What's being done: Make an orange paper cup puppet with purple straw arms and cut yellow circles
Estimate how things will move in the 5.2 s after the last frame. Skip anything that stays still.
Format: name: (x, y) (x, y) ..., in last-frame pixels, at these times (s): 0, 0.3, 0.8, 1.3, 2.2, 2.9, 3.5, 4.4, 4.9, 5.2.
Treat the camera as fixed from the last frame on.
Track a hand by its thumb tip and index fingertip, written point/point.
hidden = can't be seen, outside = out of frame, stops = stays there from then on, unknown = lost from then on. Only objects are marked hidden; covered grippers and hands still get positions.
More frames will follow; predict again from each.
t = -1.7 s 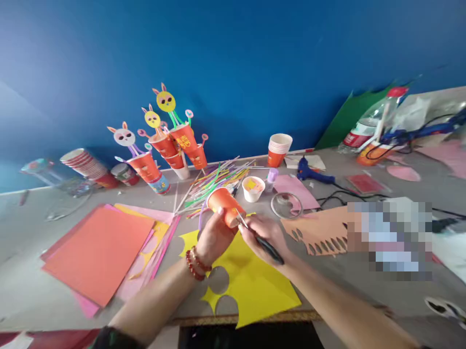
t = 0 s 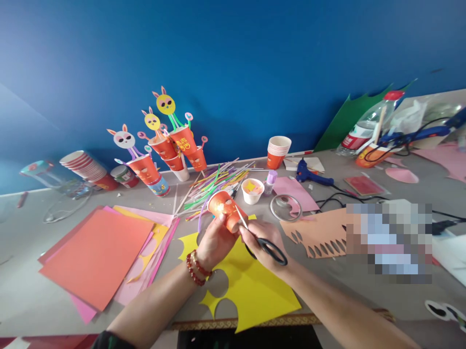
black-handled scissors: (256, 238) (259, 235) (256, 241) (258, 236) (256, 248) (256, 242) (257, 239) (257, 236) stops
left hand: (224, 211)/(236, 210) (227, 215)/(238, 219) (226, 213)/(236, 210) (229, 216)/(238, 219) (227, 213)/(236, 213) (221, 213)/(235, 208) (228, 217)/(231, 217) (226, 217)/(232, 221) (226, 214)/(242, 209) (226, 213)/(239, 205)
right hand: (241, 227)/(241, 240) (246, 222)/(242, 239) (243, 227)/(241, 236) (245, 223)/(242, 239) (241, 230)/(238, 237) (241, 229)/(242, 241) (243, 227)/(239, 239) (245, 224)/(242, 241) (248, 218)/(244, 239) (248, 219)/(241, 239)

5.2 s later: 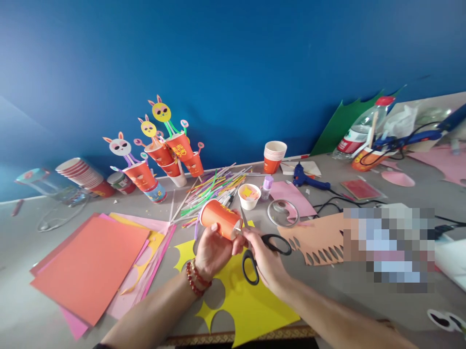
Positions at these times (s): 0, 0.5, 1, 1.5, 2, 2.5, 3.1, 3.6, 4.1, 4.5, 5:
orange paper cup: (220, 219) (219, 218) (220, 218) (216, 217) (218, 220) (218, 222) (221, 223) (196, 233) (191, 218) (217, 233) (214, 240)
black-handled scissors: (255, 241) (253, 241) (253, 240) (256, 240) (258, 240) (257, 240) (257, 233) (269, 234) (311, 254) (336, 280) (260, 235)
left hand: (221, 221)/(234, 212) (221, 220)/(239, 216) (220, 217)/(233, 224) (214, 213)/(225, 214) (215, 216)/(225, 213) (217, 223)/(223, 219) (228, 233)/(221, 222) (182, 227)/(183, 220) (186, 215)/(196, 211) (221, 251)/(211, 220) (211, 237)/(214, 221)
right hand: (244, 226)/(237, 247) (244, 223)/(235, 248) (242, 227)/(236, 245) (242, 227)/(239, 247) (241, 231)/(238, 230) (239, 229)/(241, 234) (239, 227)/(247, 240) (249, 229)/(253, 237) (278, 267)/(281, 269) (309, 279)/(313, 278) (244, 229)/(238, 236)

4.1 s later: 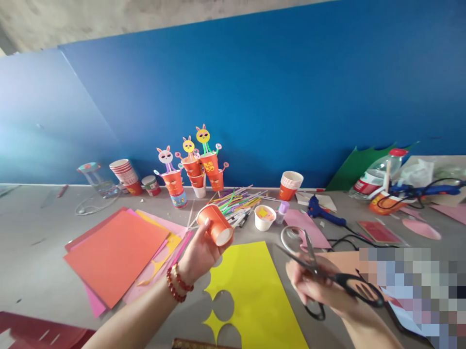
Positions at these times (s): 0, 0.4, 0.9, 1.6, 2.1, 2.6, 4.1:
orange paper cup: (216, 224) (236, 242) (232, 249) (235, 254) (230, 257) (230, 258) (237, 252)
black-handled scissors: (325, 276) (351, 315) (277, 251) (275, 266) (270, 269) (268, 267) (272, 275)
left hand: (212, 220)/(220, 219) (239, 260)/(232, 229) (230, 245)/(233, 232) (233, 248)/(234, 230) (237, 254)/(233, 238) (232, 248)/(234, 246) (235, 254)/(237, 252)
right hand: (292, 284)/(296, 286) (323, 309)/(326, 310) (263, 242)/(254, 249) (260, 255)/(249, 259) (256, 261)/(244, 263) (253, 257)/(244, 265) (255, 261)/(247, 279)

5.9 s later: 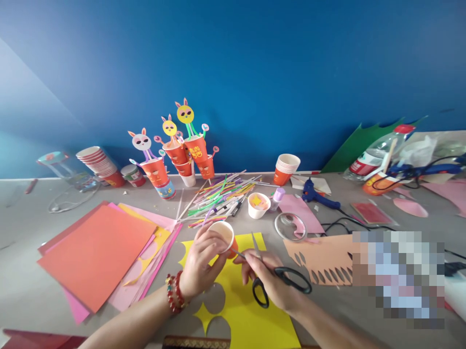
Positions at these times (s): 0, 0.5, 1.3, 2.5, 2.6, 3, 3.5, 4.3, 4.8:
orange paper cup: (224, 240) (222, 244) (230, 235) (232, 230) (234, 235) (238, 230) (236, 225) (236, 228) (245, 226)
black-handled scissors: (268, 269) (267, 279) (271, 268) (274, 258) (274, 264) (275, 262) (276, 258) (274, 259) (271, 266)
left hand: (226, 250)/(229, 254) (227, 249)/(229, 254) (233, 237)/(235, 248) (237, 237)/(242, 239) (236, 236)/(241, 238) (238, 233)/(241, 236) (238, 237)/(247, 238) (244, 242)/(249, 245) (242, 236)/(242, 241)
right hand: (246, 253)/(240, 275) (244, 260)/(241, 273) (250, 249)/(245, 265) (255, 240)/(244, 256) (255, 244)/(248, 263) (257, 242)/(248, 257) (262, 234)/(248, 251) (256, 239)/(253, 263) (250, 245)/(255, 262)

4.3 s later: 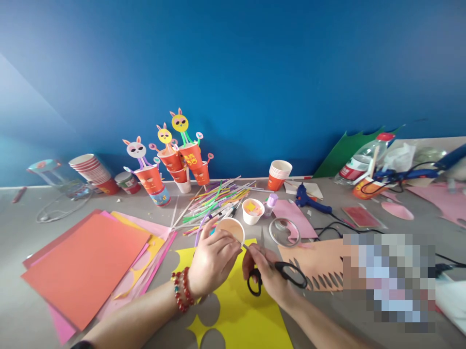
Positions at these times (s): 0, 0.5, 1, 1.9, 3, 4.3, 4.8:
orange paper cup: (229, 235) (239, 233) (246, 229) (247, 234) (251, 230) (235, 234) (232, 235)
black-handled scissors: (267, 266) (264, 273) (267, 275) (265, 283) (265, 273) (267, 279) (270, 272)
left hand: (237, 249)/(242, 252) (236, 242)/(235, 248) (237, 245)/(238, 251) (238, 246)/(240, 252) (239, 246)/(240, 247) (233, 254)/(235, 216) (236, 255)/(233, 220)
right hand: (249, 245)/(247, 270) (244, 252)/(250, 269) (245, 253)/(246, 270) (243, 254)/(242, 259) (245, 251)/(249, 268) (244, 258)/(246, 274) (246, 251)/(245, 270)

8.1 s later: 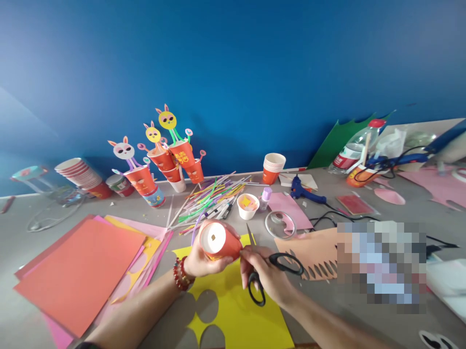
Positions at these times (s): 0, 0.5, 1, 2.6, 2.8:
orange paper cup: (220, 241) (219, 238) (219, 245) (218, 236) (214, 234)
black-handled scissors: (264, 264) (263, 256) (261, 256) (272, 270) (278, 275)
left hand: (234, 262)/(226, 230) (232, 263)/(226, 224) (236, 268)/(228, 231) (216, 243)/(229, 229) (208, 235)/(223, 221)

